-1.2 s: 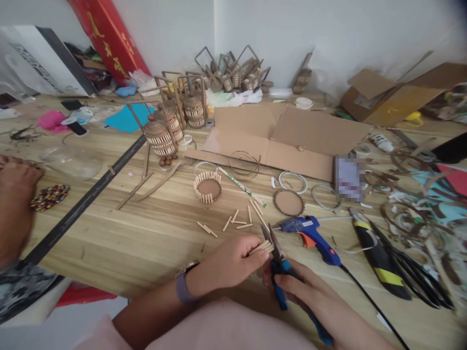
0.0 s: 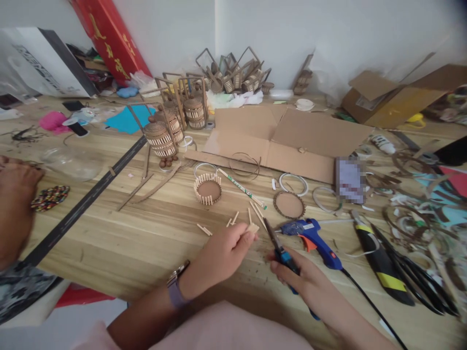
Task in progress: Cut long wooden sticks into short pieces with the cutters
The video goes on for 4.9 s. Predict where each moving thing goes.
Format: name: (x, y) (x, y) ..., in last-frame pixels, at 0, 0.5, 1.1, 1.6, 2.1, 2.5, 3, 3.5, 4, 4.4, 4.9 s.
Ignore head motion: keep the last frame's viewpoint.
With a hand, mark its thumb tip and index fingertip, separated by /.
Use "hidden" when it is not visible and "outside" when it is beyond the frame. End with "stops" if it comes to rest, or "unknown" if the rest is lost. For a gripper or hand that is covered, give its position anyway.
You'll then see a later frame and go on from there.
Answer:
blue-handled cutting pliers: (283, 256) (281, 255) (272, 258) (271, 260) (285, 259) (370, 257) (280, 248) (288, 254) (281, 233) (322, 227) (278, 256)
long wooden stick: (262, 220) (262, 220) (262, 220) (262, 220) (262, 220) (262, 220) (262, 220) (267, 215) (268, 205) (222, 184) (237, 199)
left hand: (254, 233)/(245, 249) (226, 212)/(227, 207) (254, 244)/(255, 256) (249, 247)/(254, 255) (258, 258)/(255, 262) (259, 246)/(256, 261) (234, 218)/(243, 217) (241, 219)/(248, 223) (264, 243)/(266, 261) (237, 213)/(238, 214) (252, 226)/(254, 232)
right hand: (269, 259)/(271, 264) (281, 262)/(279, 252) (276, 262)/(273, 256) (276, 265)/(272, 258) (267, 257)/(270, 270) (345, 251)/(358, 267) (282, 254)/(278, 250) (283, 258)/(275, 258) (265, 233)/(263, 235) (300, 219)/(301, 218) (268, 248)/(262, 239)

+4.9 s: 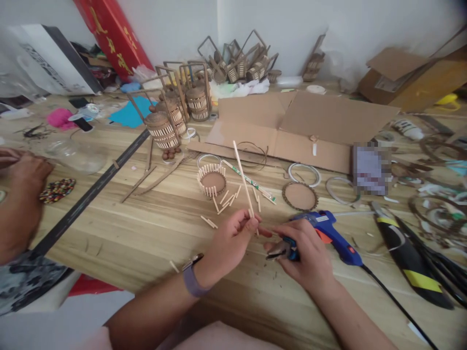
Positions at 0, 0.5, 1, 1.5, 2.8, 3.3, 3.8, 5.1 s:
blue-handled cutting pliers: (290, 250) (291, 247) (289, 250) (288, 240) (303, 252) hidden hidden (293, 266)
long wooden stick: (244, 181) (237, 169) (172, 227) (255, 168) (273, 186) (293, 204) (297, 209) (306, 219)
left hand: (260, 217)/(262, 224) (253, 206)/(257, 219) (164, 261)/(162, 281) (244, 205)/(244, 219) (274, 225)/(268, 236) (289, 246)/(281, 265) (294, 248)/(283, 273) (293, 260)/(281, 282)
right hand: (278, 241)/(271, 231) (282, 240)/(273, 231) (280, 246)/(271, 235) (274, 236)/(269, 229) (296, 252)/(284, 258) unknown

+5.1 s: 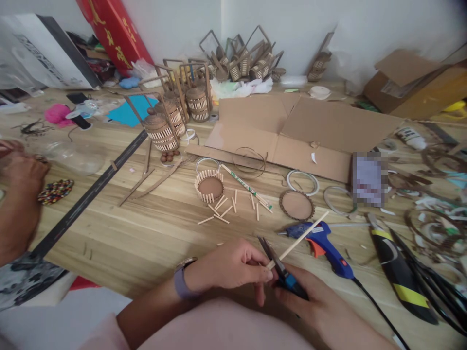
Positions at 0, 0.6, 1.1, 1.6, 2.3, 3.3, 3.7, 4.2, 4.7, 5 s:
blue-handled cutting pliers: (285, 277) (284, 276) (286, 276) (285, 273) (289, 271) (288, 244) (285, 246) (284, 247) (284, 246) (308, 256)
long wooden stick: (298, 240) (298, 239) (304, 240) (300, 236) (300, 218) (304, 240) (306, 242) (306, 243) (311, 240) (309, 240)
left hand: (285, 275)/(272, 295) (287, 273)/(274, 289) (278, 274)/(272, 293) (275, 265)/(275, 285) (270, 245)/(270, 262) (261, 243)/(259, 246) (261, 244)/(256, 252) (259, 243)/(256, 254) (260, 243)/(259, 252) (274, 250)/(271, 266)
right hand: (273, 290)/(269, 290) (280, 296)/(266, 284) (273, 288)/(272, 291) (274, 284)/(268, 280) (276, 277)/(272, 274) (275, 240)/(277, 242) (272, 242)/(276, 246) (272, 243)/(277, 247) (275, 243)/(277, 246) (286, 248)/(290, 256)

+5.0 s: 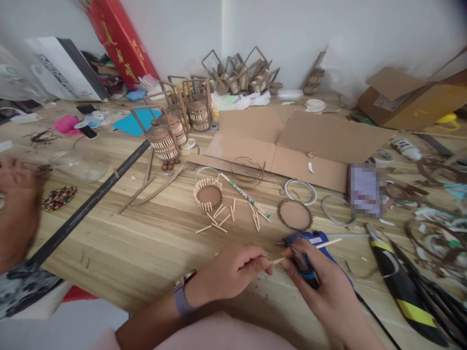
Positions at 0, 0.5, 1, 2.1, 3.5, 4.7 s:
blue-handled cutting pliers: (305, 267) (284, 273) (276, 280) (274, 267) (284, 266) (280, 277)
long wooden stick: (306, 251) (307, 250) (298, 248) (263, 225) (249, 211) (282, 243)
left hand: (271, 261)/(269, 278) (257, 242)/(256, 257) (271, 262)/(269, 276) (263, 261)/(260, 259) (255, 236)/(256, 245) (279, 273)/(278, 291)
right hand: (282, 258)/(288, 267) (284, 275)/(267, 263) (281, 282)/(265, 266) (261, 263)/(262, 246) (285, 288)/(270, 263) (287, 308)/(264, 279)

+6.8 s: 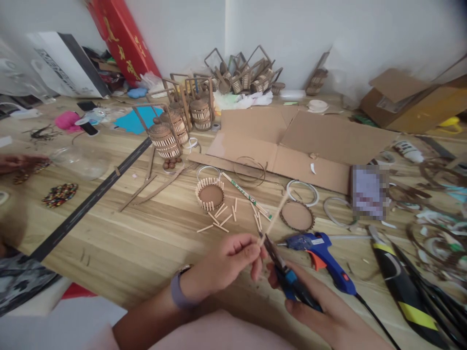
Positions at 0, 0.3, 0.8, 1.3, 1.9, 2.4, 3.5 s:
blue-handled cutting pliers: (286, 276) (322, 265) (281, 257) (278, 256) (277, 255) (296, 258) (281, 261)
long wooden stick: (274, 219) (277, 226) (293, 250) (292, 252) (290, 251) (280, 256) (258, 232)
left hand: (263, 242)/(263, 259) (257, 242)/(257, 257) (257, 254)/(260, 257) (253, 255)/(255, 262) (250, 254)/(253, 263) (261, 249)/(259, 264) (265, 240)/(263, 257)
right hand: (285, 294)/(271, 275) (293, 258)/(292, 258) (273, 252)/(273, 253) (271, 252)/(272, 255) (271, 250)/(271, 255) (277, 251)/(280, 259) (263, 258)/(270, 233)

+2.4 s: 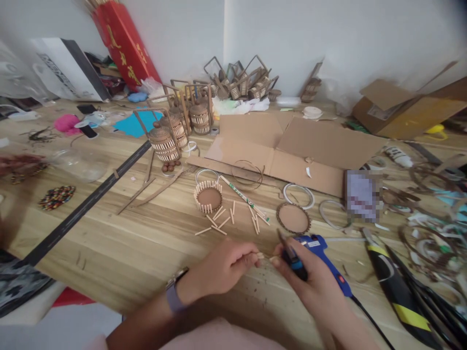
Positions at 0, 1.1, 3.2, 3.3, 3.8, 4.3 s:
blue-handled cutting pliers: (293, 260) (278, 263) hidden hidden (283, 284) (283, 281)
long wooden stick: (277, 259) (255, 234) (278, 260) (278, 259) (279, 259) (280, 255)
left hand: (258, 251)/(256, 266) (262, 242)/(260, 260) (278, 275)/(273, 291) (279, 275)/(272, 292) (277, 272)/(273, 295) (270, 272)/(266, 284)
right hand: (274, 253)/(277, 262) (260, 261)/(267, 235) unknown

